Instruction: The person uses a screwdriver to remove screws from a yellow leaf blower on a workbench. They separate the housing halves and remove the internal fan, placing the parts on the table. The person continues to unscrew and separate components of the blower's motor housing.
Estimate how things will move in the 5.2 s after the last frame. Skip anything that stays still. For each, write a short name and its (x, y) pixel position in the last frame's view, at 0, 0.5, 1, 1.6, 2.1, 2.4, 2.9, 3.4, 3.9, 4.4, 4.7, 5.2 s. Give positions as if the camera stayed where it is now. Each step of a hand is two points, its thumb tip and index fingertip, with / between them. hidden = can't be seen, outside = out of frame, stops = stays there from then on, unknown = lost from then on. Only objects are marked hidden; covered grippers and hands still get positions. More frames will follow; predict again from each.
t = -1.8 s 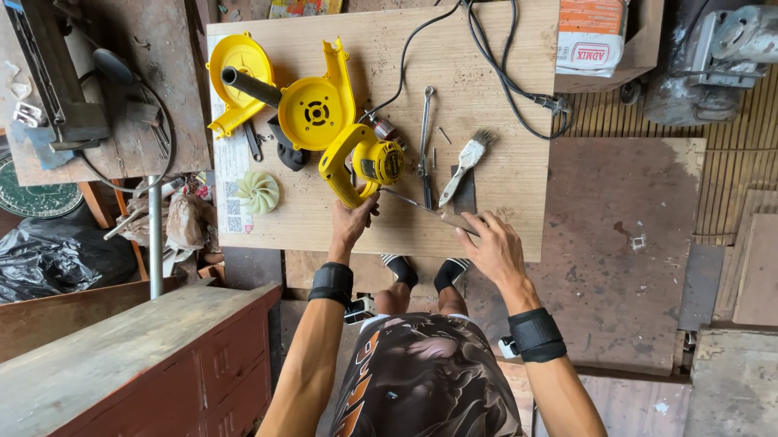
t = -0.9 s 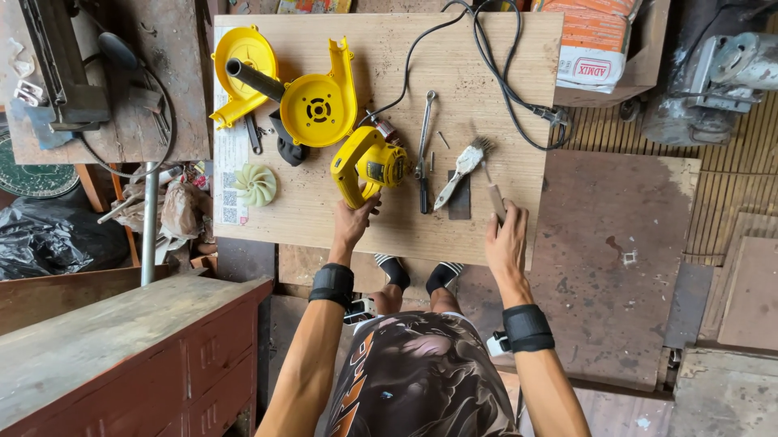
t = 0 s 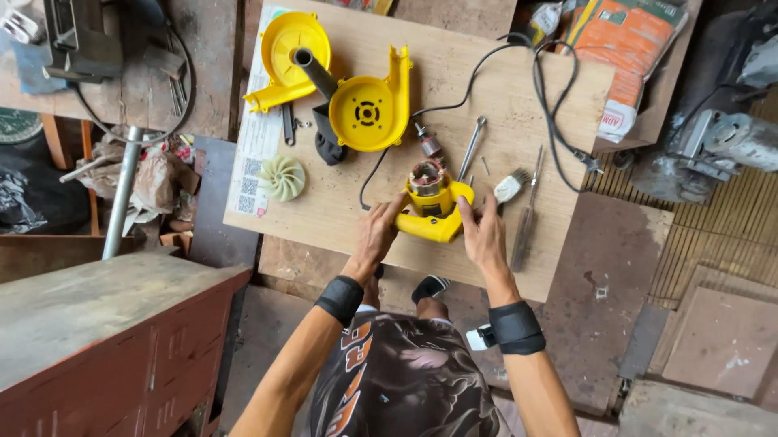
yellow blower motor housing with handle and cord: (434, 206) (443, 220) (452, 220) (448, 220) (448, 219) (441, 217) (447, 221) (453, 229) (452, 231) (454, 234) stops
left hand: (393, 219)/(401, 190) (415, 219)/(420, 217) (429, 220)/(425, 220) (422, 221)/(416, 211) (420, 221)/(412, 213) (420, 219)/(406, 212) (408, 212)/(416, 204) (395, 204)/(390, 183) (401, 239)/(407, 236) (423, 228)/(425, 232) (431, 236)/(425, 244) (423, 238)/(427, 239)
right hand: (467, 205)/(484, 194) (471, 221)/(486, 204) (480, 215)/(488, 208) (475, 214)/(488, 205) (470, 216)/(488, 209) (467, 216)/(485, 208) (423, 229)/(427, 226) (420, 230)/(428, 231) (429, 234)/(435, 241) (434, 236)/(437, 243) (433, 241)/(436, 247) (433, 247)/(437, 247)

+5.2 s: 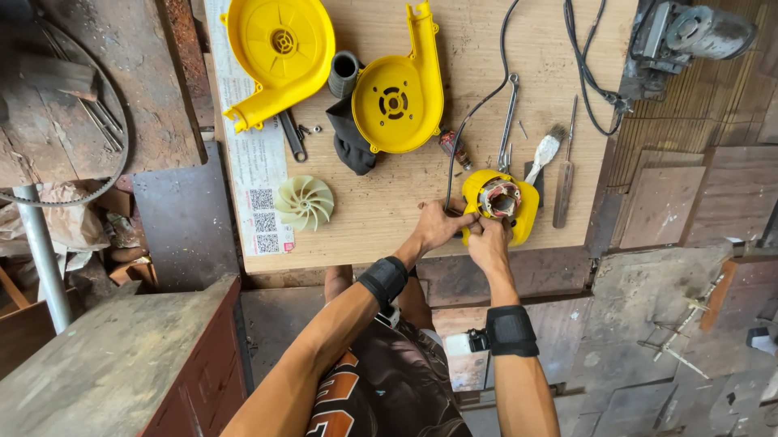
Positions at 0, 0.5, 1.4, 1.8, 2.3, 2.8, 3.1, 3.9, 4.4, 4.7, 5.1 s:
yellow blower motor housing with handle and cord: (500, 206) (508, 196) (491, 205) (475, 191) (478, 189) (482, 182) (481, 180) (487, 189) (483, 191) (485, 191) (482, 202)
left hand: (473, 217)/(467, 213) (462, 194)/(477, 203) (495, 198)/(474, 169) (471, 186)/(449, 166) (471, 182)/(448, 173) (476, 180)/(449, 172) (482, 183)/(450, 175) (496, 205)/(464, 169) (495, 205)/(460, 172) (496, 210)/(459, 171) (496, 229)/(455, 176)
right hand: (471, 219)/(469, 216) (489, 221)/(487, 214) (491, 237)/(475, 228) (526, 262)/(529, 255) (517, 244)/(536, 227) (498, 209)/(522, 182) (489, 208)/(508, 194) (501, 221)/(514, 198) (519, 223)/(519, 186) (525, 221)/(521, 189) (512, 226)/(516, 199)

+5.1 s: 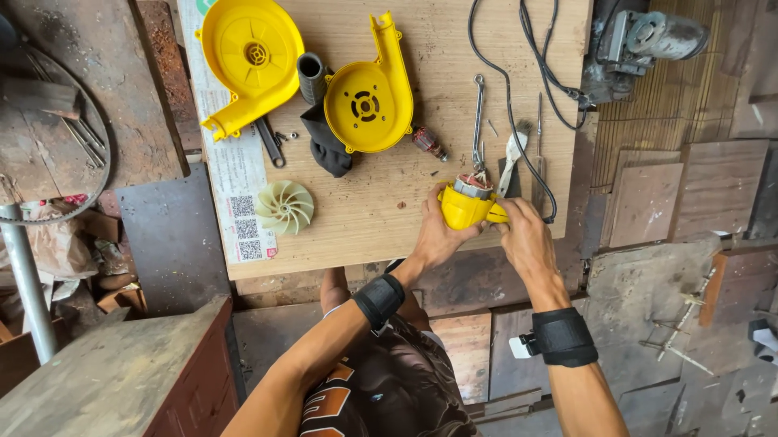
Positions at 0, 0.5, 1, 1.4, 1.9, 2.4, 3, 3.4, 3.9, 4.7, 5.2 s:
yellow blower motor housing with handle and cord: (469, 204) (466, 213) (465, 210) (460, 204) (460, 223) (451, 222) (453, 218) (455, 218) (455, 225) (454, 222) (453, 217)
left hand: (484, 228)/(441, 182) (475, 243)/(438, 193) (476, 237)/(436, 187) (475, 234)/(432, 181) (454, 247)/(445, 178) (454, 229)/(425, 181) (458, 225)/(416, 182) (464, 223)/(423, 182) (467, 223)/(428, 181) (467, 218)/(430, 176) (467, 217)/(429, 174)
right hand: (500, 225)/(502, 199) (496, 238)/(498, 213) (495, 232)/(495, 205) (494, 214)/(492, 189) (477, 224)/(480, 210) (517, 180)/(516, 172) (458, 148)/(437, 153) (492, 187)/(486, 177) (478, 205)/(477, 195) (480, 206)/(477, 193) (483, 200)/(480, 189)

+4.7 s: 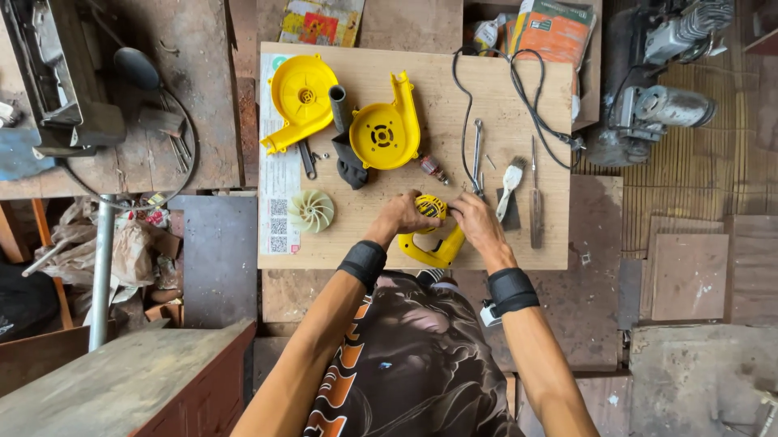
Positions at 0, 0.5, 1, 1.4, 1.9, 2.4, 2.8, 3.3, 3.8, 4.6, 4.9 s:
yellow blower motor housing with handle and cord: (432, 227) (430, 222) (426, 214) (423, 217) (430, 210) (442, 207) (444, 203) (452, 203) (449, 205) (451, 196) (452, 198)
wooden-handled screwdriver: (535, 195) (535, 195) (535, 195) (535, 195) (535, 195) (535, 195) (535, 195) (535, 195) (567, 157) (539, 185) (530, 185)
left hand: (440, 222)/(414, 190) (440, 220)/(413, 188) (438, 211)/(413, 176) (431, 214)/(406, 180) (442, 211)/(408, 179) (451, 206)/(414, 177) (458, 200)/(416, 175) (461, 199)/(421, 174) (454, 200)/(419, 176) (456, 191)/(421, 168) (458, 192)/(421, 168)
right hand: (453, 211)/(450, 200) (454, 205)/(451, 196) (457, 199)/(451, 186) (447, 203)/(446, 194) (452, 194)/(450, 186) (464, 190)/(459, 183) (467, 187)/(460, 176) (494, 165)/(494, 158) (575, 189)/(589, 176) (567, 197)/(588, 181) (553, 196)/(569, 183)

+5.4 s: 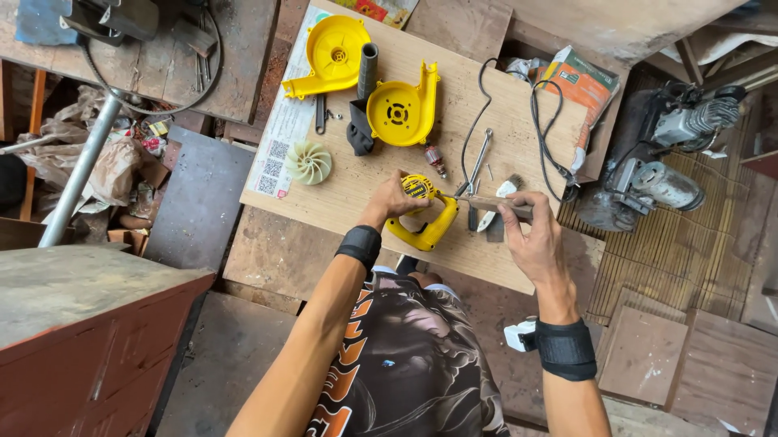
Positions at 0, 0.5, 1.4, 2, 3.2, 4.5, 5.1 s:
wooden-handled screwdriver: (489, 203) (490, 203) (489, 203) (484, 201) (478, 180) (464, 187) (470, 198)
right hand: (501, 210)/(517, 200) (509, 214)/(525, 201) (505, 211)/(519, 200) (498, 209)/(507, 201) (482, 169)/(508, 164) (480, 171)/(502, 149) (493, 213)/(492, 190)

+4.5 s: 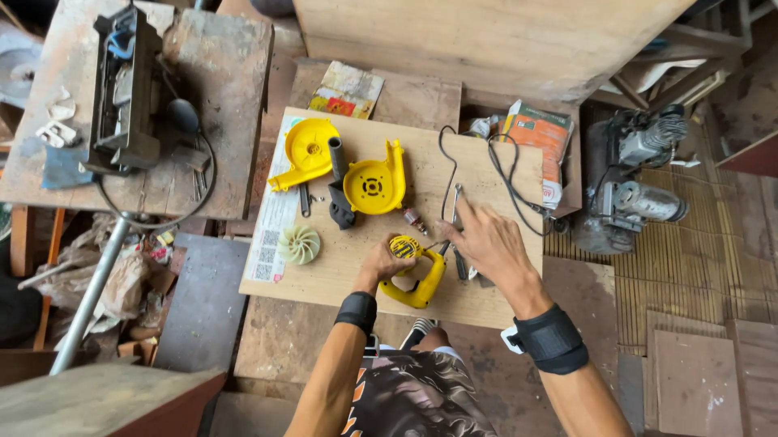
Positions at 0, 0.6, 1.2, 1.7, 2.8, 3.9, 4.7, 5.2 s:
yellow blower motor housing with handle and cord: (411, 268) (414, 275) (418, 276) (418, 275) (405, 264) (401, 270) (398, 273) (394, 274)
wooden-handled screwdriver: (447, 240) (454, 247) (449, 248) (473, 253) (462, 298) (463, 289) (461, 282) (461, 269)
left hand: (415, 262)/(399, 236) (419, 270)/(399, 245) (428, 272)/(406, 244) (429, 279)/(407, 249) (410, 289)/(404, 246) (408, 287)/(397, 251) (405, 284)/(393, 250) (403, 284)/(383, 249)
right hand: (450, 225)/(465, 202) (469, 260)/(462, 240) (468, 239)/(462, 232) (501, 254)/(502, 246) (483, 326)/(485, 306) (485, 315)/(486, 295) (482, 288)/(476, 300) (491, 284)/(482, 266)

